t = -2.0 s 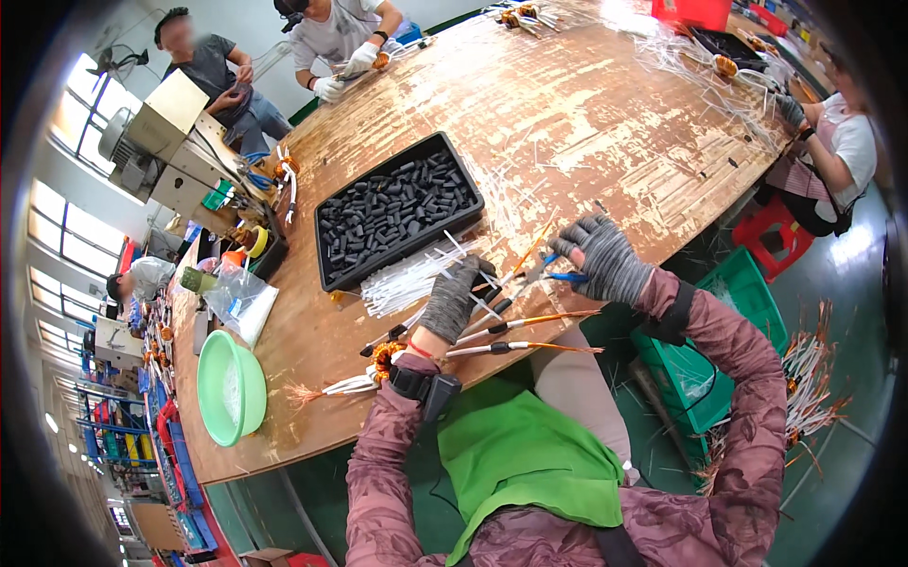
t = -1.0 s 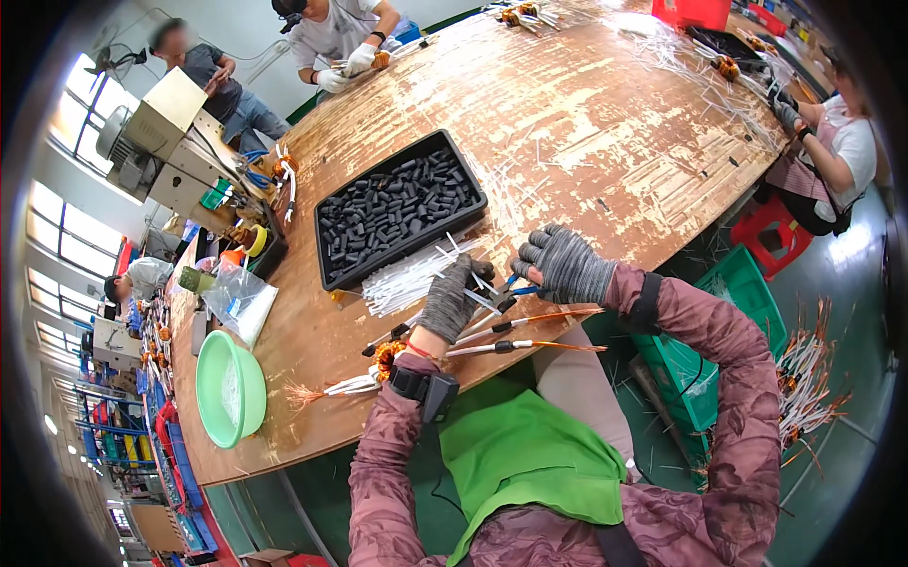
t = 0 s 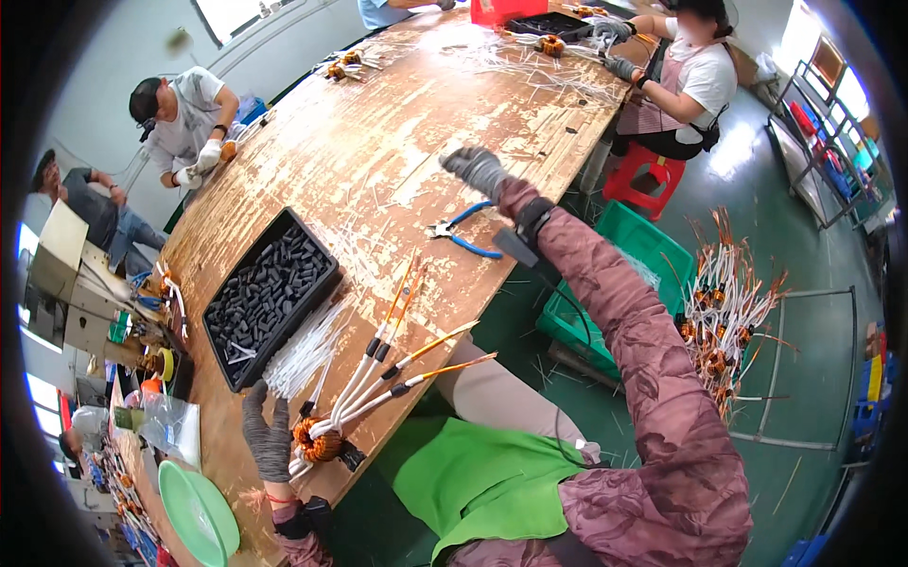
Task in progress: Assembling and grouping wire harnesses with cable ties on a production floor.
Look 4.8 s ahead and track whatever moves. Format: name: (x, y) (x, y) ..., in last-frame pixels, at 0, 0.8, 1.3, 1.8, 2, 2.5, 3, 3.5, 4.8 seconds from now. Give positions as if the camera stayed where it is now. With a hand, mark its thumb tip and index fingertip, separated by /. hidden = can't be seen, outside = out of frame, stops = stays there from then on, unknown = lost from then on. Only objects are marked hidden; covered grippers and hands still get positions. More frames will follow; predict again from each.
left hand: (279, 402)/(263, 386) (483, 458)/(481, 436) (631, 449)/(628, 447) (615, 399)/(647, 397) (606, 406)/(636, 406) (532, 448)/(534, 434) (293, 520)/(290, 492) (187, 558)/(175, 539) (320, 447)/(294, 422)
right hand: (438, 162)/(446, 165) outside outside/(429, 19) (307, 225)/(295, 239) (309, 258)/(300, 283) (446, 206)/(448, 197) (510, 298)/(516, 286) (522, 275)/(525, 265) (453, 347)/(440, 339)

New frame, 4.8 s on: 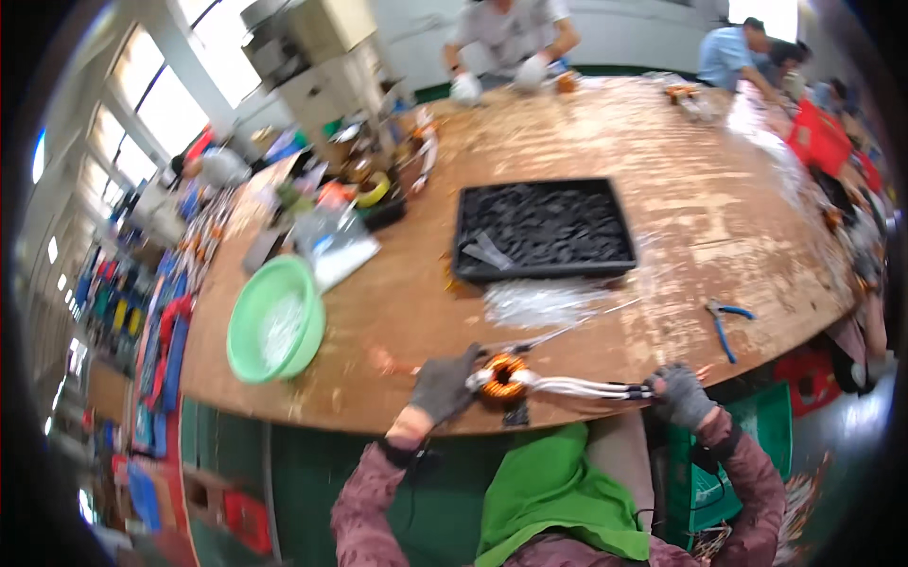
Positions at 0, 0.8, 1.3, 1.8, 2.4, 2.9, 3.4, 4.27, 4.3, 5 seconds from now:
blue-handled cutting pliers: (719, 315) (719, 315) (719, 315) (719, 315) (697, 316) (849, 388) outside outside outside (770, 535)
copper coil with white leads and black sleeves: (504, 378) (730, 255) (728, 160) (748, 167) stops
copper coil with white leads: hidden hidden hidden hidden hidden hidden outside (768, 562) (771, 558) (825, 477)
left hand: (476, 385)/(474, 348) (713, 270)/(700, 265) (732, 166)/(735, 171) (776, 239)/(776, 227) (656, 424)/(653, 408) (837, 394)/(832, 398) (762, 543)/(754, 542) (752, 563)/(756, 550) (753, 562)/(757, 549) (783, 486)/(794, 468)
right hand: (652, 398)/(650, 385) (830, 350)/(848, 342) (674, 546)/(675, 550) (736, 467)/(738, 465) (693, 337)/(702, 316) (847, 418)/(833, 396) outside outside outside (760, 543)/(762, 543)

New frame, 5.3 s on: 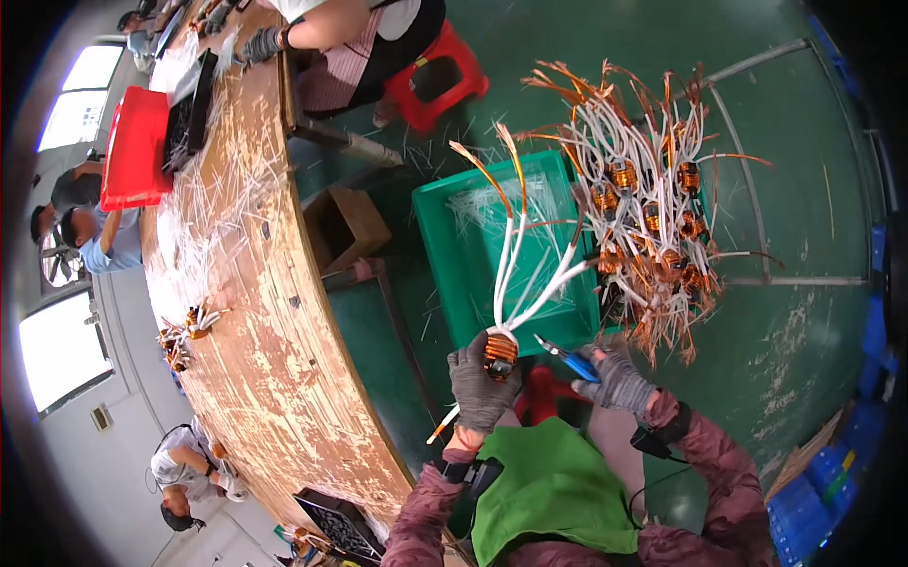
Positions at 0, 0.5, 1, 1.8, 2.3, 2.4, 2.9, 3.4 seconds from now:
blue-handled cutting pliers: (567, 359) (549, 356) (550, 358) (578, 367) (534, 374) (534, 376) (545, 362) (535, 347)
copper coil with white leads: (498, 354) (506, 363) (516, 364) (470, 340) (496, 337) stops
left hand: (516, 368)/(487, 337) (522, 370)/(500, 345) (528, 376)/(507, 349) (444, 335)/(460, 325) (453, 363)/(475, 347) (459, 360)/(476, 346) (457, 342)/(475, 330) (457, 342)/(477, 321)
right hand: (575, 387)/(579, 357) (554, 383)/(560, 362) (553, 383)/(561, 368) (590, 376)/(592, 348) (540, 391)/(538, 348) (536, 389)/(534, 344) (550, 375)/(552, 347) (539, 371)/(551, 332)

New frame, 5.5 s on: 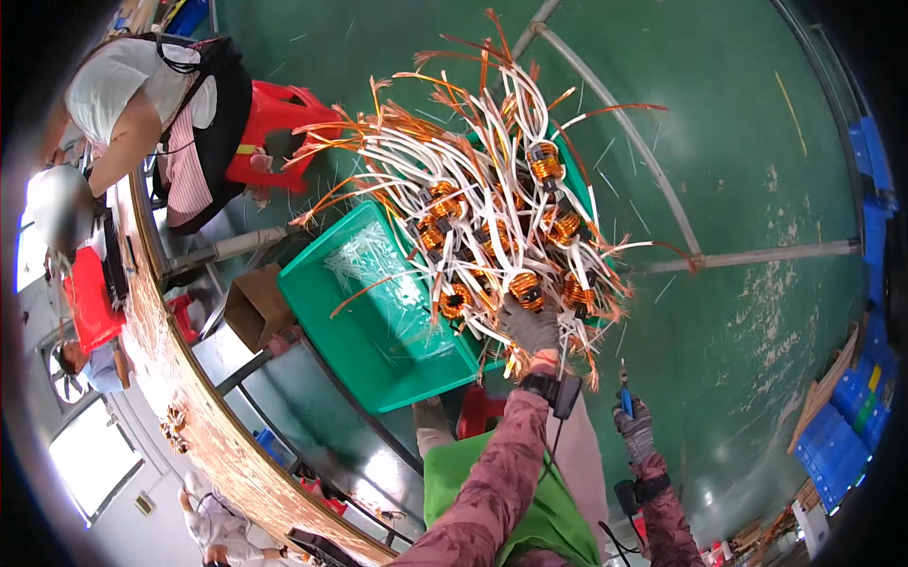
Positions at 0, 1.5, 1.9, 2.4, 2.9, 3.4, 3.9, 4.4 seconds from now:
blue-handled cutting pliers: (624, 394) (290, 506) (298, 474) (318, 521) (254, 548) (261, 545) (261, 542) (274, 548)
copper coil with white leads: (526, 291) outside (245, 549) (200, 554) (200, 552) outside outside outside
left hand: (547, 299)/(508, 297) (275, 513)/(230, 509) (288, 497)/(245, 490) (213, 518)/(199, 484) (202, 507)/(195, 491) (206, 526)/(207, 504) (212, 513)/(214, 489) (219, 516)/(221, 496)
right hand: (613, 414)/(616, 401) (310, 530)/(300, 495) (317, 499)/(326, 474) (326, 534)/(321, 511) (277, 552)/(226, 542) (269, 550)/(229, 526) (257, 552)/(241, 521) (281, 553)/(255, 537)

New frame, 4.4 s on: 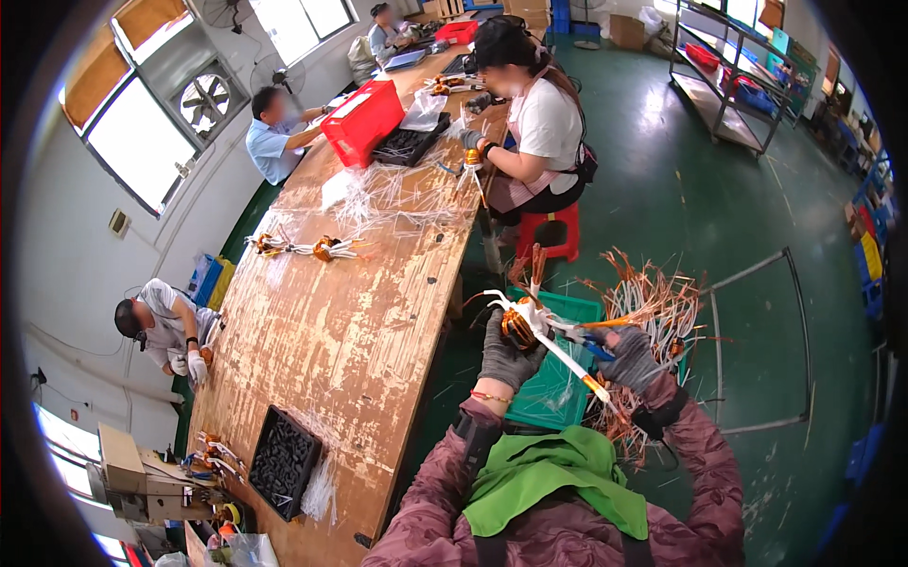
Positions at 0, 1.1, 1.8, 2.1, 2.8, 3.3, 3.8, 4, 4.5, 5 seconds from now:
blue-handled cutting pliers: (592, 343) hidden (638, 499) (605, 453) (619, 477) (575, 461) (578, 480) (601, 489) (611, 507) (620, 435)
copper coil with white leads: (522, 325) (511, 304) (405, 258) (361, 283) (380, 261) (318, 260) (374, 262) stops
copper coil with white leads: hidden hidden hidden hidden hidden (608, 344) (608, 344) (608, 344) (615, 332) (572, 401)
left hand: (495, 311)/(521, 307) (494, 293)/(507, 289) (385, 260)/(390, 255) (350, 282)/(355, 275) (351, 260)/(359, 255) (336, 258)/(340, 256) (514, 301)/(511, 297) (615, 333)/(605, 329) (631, 334)/(614, 322) (589, 402)/(587, 376)
right hand: (594, 347)/(590, 329) (616, 356)/(617, 342) (608, 495)/(618, 487) (595, 463)/(606, 448) (592, 472)/(600, 467) (572, 474)/(588, 474) (570, 483)/(577, 485) (592, 491)/(595, 488) (605, 506)/(608, 507) (627, 441)/(628, 432)

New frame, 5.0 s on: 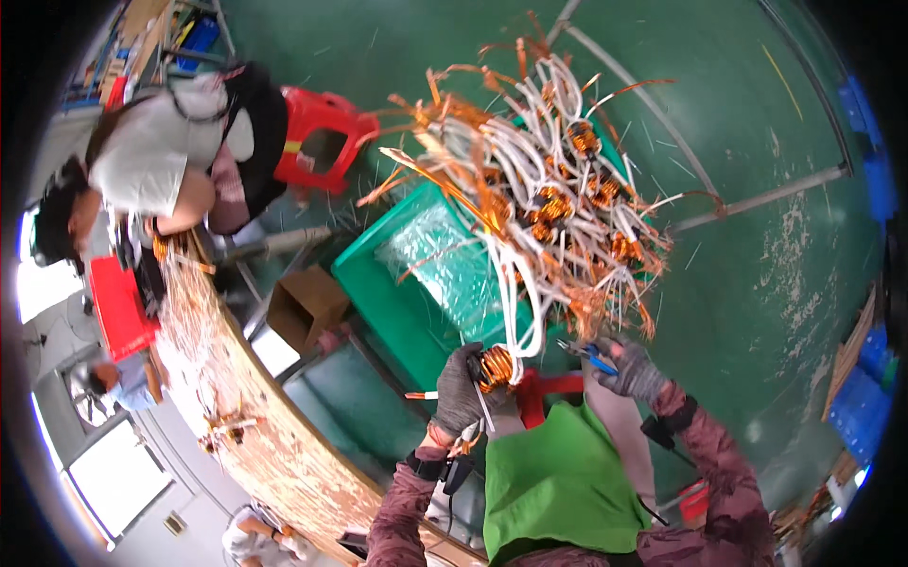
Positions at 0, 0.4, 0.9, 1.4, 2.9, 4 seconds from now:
blue-handled cutting pliers: (590, 356) (523, 419) (501, 426) (519, 394) (502, 407) (499, 414)
copper coil with white leads: (494, 369) (469, 434) (472, 445) (471, 432) (459, 395) (467, 389)
left hand: (508, 384)/(478, 347) (470, 459)/(444, 427) (467, 469)/(446, 437) (458, 442)/(446, 415) (431, 414)/(444, 398) (436, 405)/(451, 390)
right hand: (605, 360)/(599, 338) (533, 429)/(512, 399) (516, 432)/(483, 409) (532, 406)/(518, 391) (513, 417)/(494, 395) (506, 420)/(495, 403)

